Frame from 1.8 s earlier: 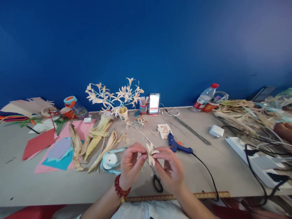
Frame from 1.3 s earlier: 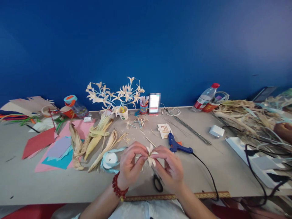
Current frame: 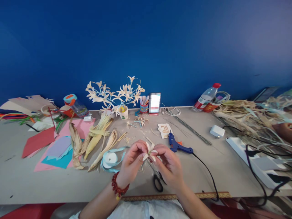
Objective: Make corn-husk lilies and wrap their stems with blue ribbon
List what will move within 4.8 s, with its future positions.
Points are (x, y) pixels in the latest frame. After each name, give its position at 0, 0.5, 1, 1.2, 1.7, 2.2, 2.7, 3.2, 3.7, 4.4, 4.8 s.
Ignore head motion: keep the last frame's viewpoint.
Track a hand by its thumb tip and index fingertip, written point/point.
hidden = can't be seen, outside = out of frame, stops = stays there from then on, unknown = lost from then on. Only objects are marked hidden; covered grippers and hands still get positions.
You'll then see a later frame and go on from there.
corn-husk lily: (150, 153) (149, 153) (149, 154) (148, 155) (147, 156) (151, 160) (154, 167) (152, 162) (151, 162) (148, 156) (148, 157)
left hand: (146, 153)/(145, 155) (146, 155)/(146, 153) (145, 155)/(145, 156) (145, 156)/(145, 157) (145, 157)/(144, 157) (147, 158)/(148, 159) (153, 163)/(152, 162) (149, 160)/(150, 160) (148, 159)/(148, 158) (146, 155)/(146, 157) (145, 156)/(146, 158)
right hand: (154, 157)/(152, 157) (154, 158)/(150, 157) (151, 159)/(150, 156) (150, 158)/(150, 158) (152, 160)/(150, 155) (155, 157)/(151, 152) (151, 158)/(155, 159) (152, 154)/(154, 157) (149, 157)/(152, 157) (152, 154)/(154, 159) (151, 150)/(154, 157)

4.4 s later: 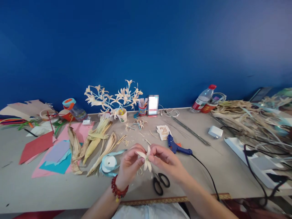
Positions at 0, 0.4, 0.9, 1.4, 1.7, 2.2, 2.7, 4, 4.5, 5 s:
corn-husk lily: (146, 159) (146, 159) (143, 156) (143, 158) (144, 159) (147, 158) (149, 152) (140, 133) stops
black-handled scissors: (158, 179) (158, 179) (158, 179) (158, 179) (158, 179) (158, 179) (158, 179) (157, 178) (156, 173) (163, 170)
left hand: (145, 158)/(145, 160) (144, 159)/(145, 161) (141, 158)/(140, 159) (142, 159)/(141, 157) (139, 156)/(140, 158) (139, 153)/(140, 158) (145, 160)/(147, 158) (132, 153)/(134, 153) (142, 173)/(145, 172) (139, 168)/(142, 168)
right hand: (151, 157)/(153, 162) (149, 153)/(153, 159) (150, 154)/(151, 158) (148, 163)/(146, 163) (149, 163)/(148, 164) (150, 162)/(149, 165) (151, 157)/(151, 161) (159, 178)/(157, 173) (158, 180)/(158, 174) (166, 174)/(164, 171)

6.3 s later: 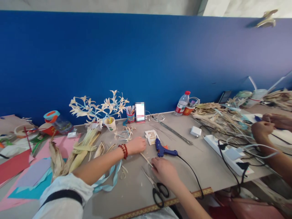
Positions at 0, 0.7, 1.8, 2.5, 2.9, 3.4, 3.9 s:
left hand: (143, 148)/(142, 149) (144, 130)/(144, 127) (132, 156)/(132, 162) (124, 158)/(124, 163) (128, 138)/(128, 141) (137, 134)/(137, 135) (130, 138)/(132, 139)
right hand: (155, 167)/(154, 167) (169, 156)/(166, 149) (144, 152)/(140, 150) (138, 129)/(138, 127) (138, 124)/(139, 124) (136, 122)/(137, 123) (154, 113)/(155, 113)

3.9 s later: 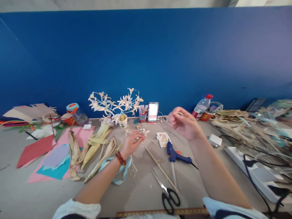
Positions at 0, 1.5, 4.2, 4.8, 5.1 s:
corn-husk lily: (143, 132) (139, 143) (150, 157) (148, 164) (147, 163)
left hand: (144, 138)/(145, 139) (142, 151)/(145, 148) (90, 183)/(94, 176) (144, 154)/(144, 156) (141, 154)/(140, 157)
right hand: (176, 115)/(176, 116) (150, 151)/(145, 146) (153, 157)/(153, 156) (150, 163)/(149, 164) (149, 163)/(148, 164)

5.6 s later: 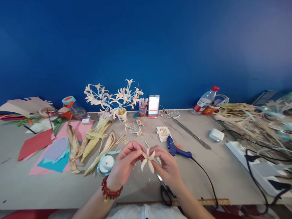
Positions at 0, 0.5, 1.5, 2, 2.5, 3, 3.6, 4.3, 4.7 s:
corn-husk lily: (148, 159) (148, 161) (147, 159) (146, 159) (156, 129) (155, 123) (149, 122) stops
light blue ribbon roll: (106, 163) (106, 163) (106, 163) (106, 163) (106, 163) (106, 163) (99, 167) (94, 172) (103, 168)
left hand: (141, 150)/(140, 154) (147, 151)/(146, 156) (144, 147)/(145, 151) (141, 151)/(141, 155) (127, 149)/(127, 156) (119, 158)/(120, 163) (121, 170)/(122, 163) (110, 178)/(118, 175) (118, 175)/(126, 171)
right hand: (150, 160)/(149, 161) (150, 161)/(148, 162) (150, 160)/(148, 161) (148, 159)/(146, 160) (157, 133)/(156, 133) (153, 127)/(154, 127) (149, 149)/(150, 148) (155, 173)/(144, 169) (148, 168)/(140, 165)

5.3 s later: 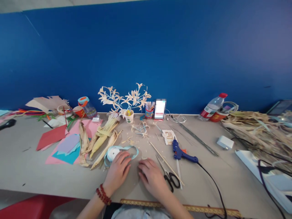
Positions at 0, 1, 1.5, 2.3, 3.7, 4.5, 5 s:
corn-husk lily: (156, 124) (156, 124) (156, 124) (156, 124) (164, 131) (162, 142) (160, 140)
thin green floral wire: hidden hidden hidden (148, 153) (145, 147) (151, 152) (153, 154)
left hand: (128, 164)/(133, 159) (130, 163)/(135, 161) (129, 164)/(134, 161) (141, 147)/(141, 146) (142, 147)/(142, 149) (148, 151)/(153, 157) (150, 154)/(152, 157)
right hand: (142, 172)/(138, 167) (193, 137)/(194, 139) (187, 135)/(189, 135) (151, 173)/(151, 176) (152, 144)/(148, 146) (155, 149)/(155, 148) (155, 148)/(157, 149)

